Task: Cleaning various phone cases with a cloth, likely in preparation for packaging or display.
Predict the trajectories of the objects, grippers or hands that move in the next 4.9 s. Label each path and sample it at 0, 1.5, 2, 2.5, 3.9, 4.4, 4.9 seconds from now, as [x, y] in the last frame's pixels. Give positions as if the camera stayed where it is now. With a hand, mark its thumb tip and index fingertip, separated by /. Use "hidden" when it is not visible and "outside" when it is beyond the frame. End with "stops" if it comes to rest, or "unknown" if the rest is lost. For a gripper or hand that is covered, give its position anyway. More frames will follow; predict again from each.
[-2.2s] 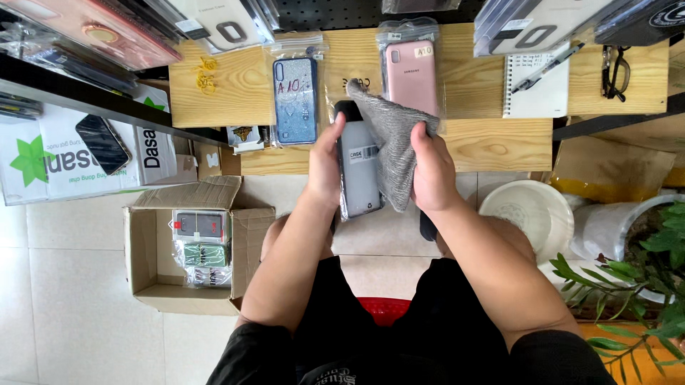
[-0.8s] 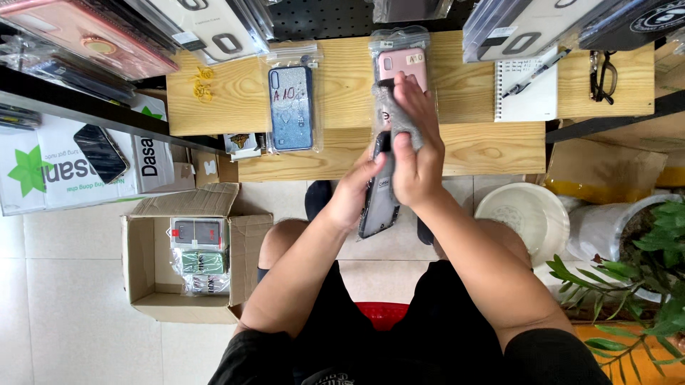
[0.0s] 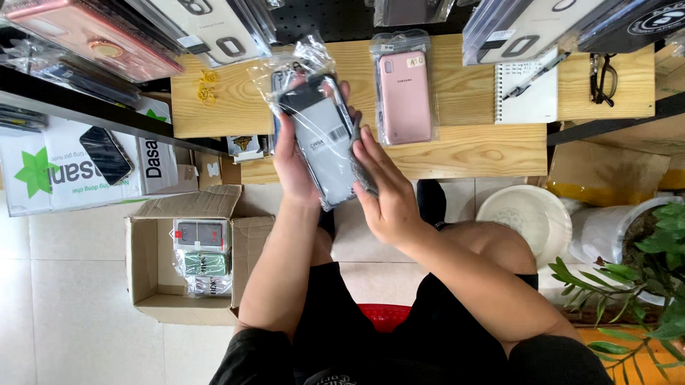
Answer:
gray cleaning cloth: [361, 160] [376, 119] [389, 121] [396, 125] [381, 119] [401, 130] [393, 152]
bagged sunflower phone case: [324, 141] [358, 175] [362, 174] [366, 173] [371, 194] [358, 168] [359, 159]
left hand: [278, 110]/[309, 76] [367, 163]/[375, 139] [375, 167]/[371, 181] [378, 175]/[380, 180] [371, 175]/[373, 122] [351, 143]/[336, 90] [352, 138]/[347, 97]
right hand: [355, 181]/[354, 145] [357, 166]/[351, 138] [369, 165]/[359, 135] [373, 167]/[359, 136] [379, 144]/[372, 110] [424, 112]/[408, 134] [380, 133]/[382, 116]

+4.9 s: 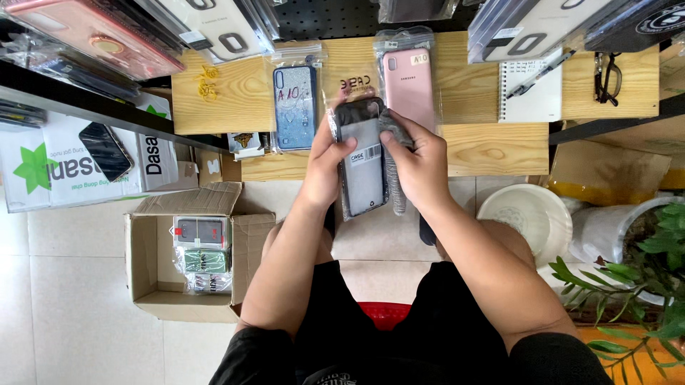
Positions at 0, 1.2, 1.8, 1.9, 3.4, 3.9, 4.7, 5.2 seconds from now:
gray cleaning cloth: [396, 150] [377, 116] [413, 121] [370, 126] [400, 128] [404, 149] [382, 207] [441, 148]
bagged sunflower phone case: [362, 157] [360, 195] [370, 167] hidden [379, 144] [332, 169] [320, 149] [374, 95]
left hand: [355, 136]/[350, 94] [360, 130]/[382, 128] [373, 157]/[384, 117] [374, 164]/[384, 134] [388, 144]/[393, 123] [316, 124]/[331, 80] [303, 102]/[343, 95] [366, 112]/[366, 96]
right hand: [383, 130]/[385, 113] [361, 159]/[356, 119] [423, 134]/[413, 101] [362, 177]/[348, 145] [419, 124]/[421, 90] [412, 118]/[404, 137] [362, 177]/[354, 180] [456, 94]/[442, 100]

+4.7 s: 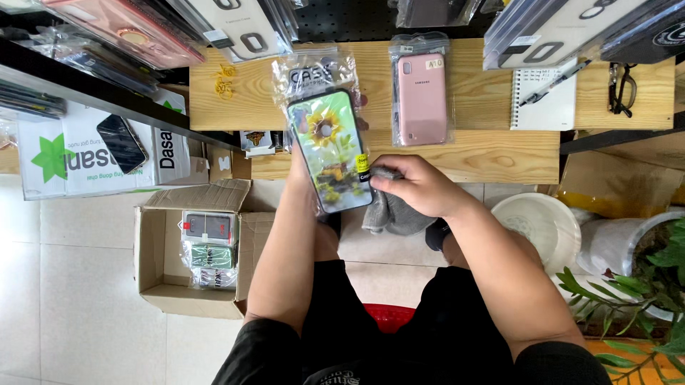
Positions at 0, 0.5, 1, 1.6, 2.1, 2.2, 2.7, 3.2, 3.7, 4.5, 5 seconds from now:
gray cleaning cloth: [391, 209] [450, 153] [462, 139] [405, 136] [421, 138] [421, 140] [403, 141] [391, 138] [399, 141] [393, 129] [399, 124]
bagged sunflower phone case: [331, 150] [387, 99] [427, 92] [427, 86] stops
left hand: [317, 104]/[355, 98] [377, 115]/[378, 100] [412, 120]/[391, 90] [370, 121]/[367, 118] [378, 136]/[376, 112] [372, 130]/[365, 106] [367, 127]/[374, 120] [350, 118]/[364, 108] [354, 123]/[361, 108] [356, 119]/[333, 94] [365, 123]/[350, 106]
right hand: [372, 179]/[363, 181] [467, 100]/[452, 106] [509, 91]/[475, 85] [444, 110]/[443, 138] [454, 98]/[450, 124] [457, 95]/[451, 119] [451, 111]/[452, 145] [427, 114]/[446, 90] [432, 122]/[439, 95] [432, 125]/[438, 104] [441, 111]/[446, 102]

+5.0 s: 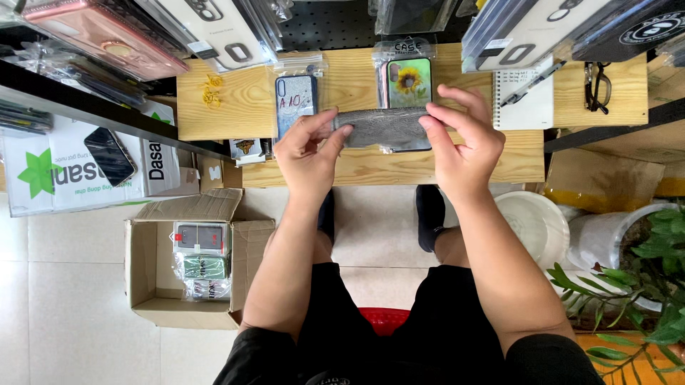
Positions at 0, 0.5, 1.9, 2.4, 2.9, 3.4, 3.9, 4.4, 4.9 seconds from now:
gray cleaning cloth: [383, 128] [383, 129] [386, 133] [391, 152] [381, 135] [424, 115] [436, 109] [410, 115] [387, 124]
bagged blue glitter phone case: [295, 107] [295, 107] [295, 107] [295, 107] [295, 107] [296, 114] [293, 112] [357, 139] [367, 135]
left hand: [351, 128]/[335, 112] [336, 122]/[335, 108] [356, 131]/[319, 82] [352, 123]/[342, 129] [292, 102]/[296, 103] [303, 127]/[272, 114] [295, 125]/[275, 115] [357, 158]/[338, 94] [360, 187]/[363, 107]
right hand: [423, 114]/[428, 106] [417, 121]/[437, 100] [422, 122]/[427, 100] [448, 151]/[439, 78] [407, 119]/[391, 116] [455, 95]/[440, 87] [470, 86]/[459, 85] [416, 123]/[406, 136] [353, 184]/[347, 135]

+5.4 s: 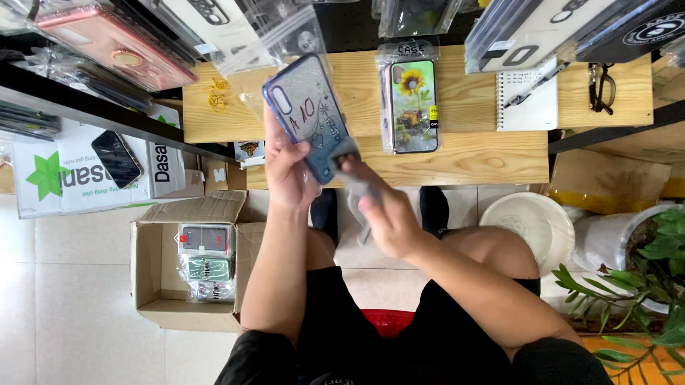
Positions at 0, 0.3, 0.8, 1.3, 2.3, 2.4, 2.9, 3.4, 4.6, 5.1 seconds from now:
gray cleaning cloth: [359, 192] [424, 134] [397, 125] [356, 163] [379, 184] [399, 159] [382, 165] [379, 147] [388, 144] [397, 124]
bagged blue glitter phone case: [309, 118] [341, 131] [371, 157] [300, 121] [337, 123] [343, 127] [314, 103] [362, 117] [372, 220] [382, 204]
left hand: [312, 144]/[271, 87] [341, 164]/[310, 84] [359, 179]/[366, 125] [285, 138]/[269, 89] [358, 140]/[338, 109] [360, 143]/[347, 120] [329, 131]/[305, 101] [315, 139]/[347, 114] [354, 151]/[380, 120] [395, 191]/[403, 148]
right hand: [368, 198]/[344, 169] [439, 153]/[420, 150] [383, 169]/[384, 123] [352, 194]/[341, 165] [389, 154]/[372, 153] [415, 139]/[391, 144] [409, 142]/[398, 167] [346, 192]/[336, 154] [361, 192]/[353, 151] [387, 163]/[380, 121]

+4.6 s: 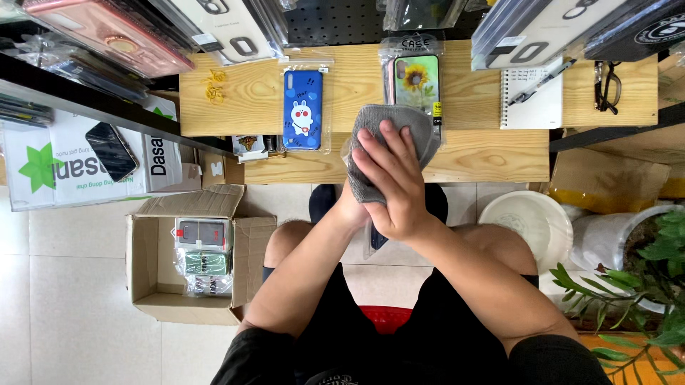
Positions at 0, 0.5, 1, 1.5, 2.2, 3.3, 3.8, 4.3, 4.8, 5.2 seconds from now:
gray cleaning cloth: [392, 141] [402, 121] [408, 124] [407, 119] [414, 130] [415, 135] [410, 144] [462, 122] [393, 149] [408, 143]
bagged blue glitter phone case: [375, 219] [385, 204] [375, 198] [373, 210] [375, 184] [408, 199] [401, 211] [385, 170] [352, 194] [388, 193]
left hand: [356, 148]/[383, 117] [397, 189]/[406, 145] [377, 180]/[395, 169] [378, 175]/[379, 112] [376, 180]/[377, 108] [151, 187]/[114, 159] [268, 224]/[260, 204] [383, 173]/[376, 124] [379, 180]/[389, 164] [390, 185]/[406, 153]
right hand: [363, 190]/[356, 148] [390, 161]/[384, 117] [382, 169]/[365, 134] [386, 187]/[377, 135] [415, 124]/[401, 129] [436, 116]/[430, 108] [430, 126]/[421, 116] [500, 114]/[482, 103] [349, 199]/[337, 161] [425, 139]/[415, 152]

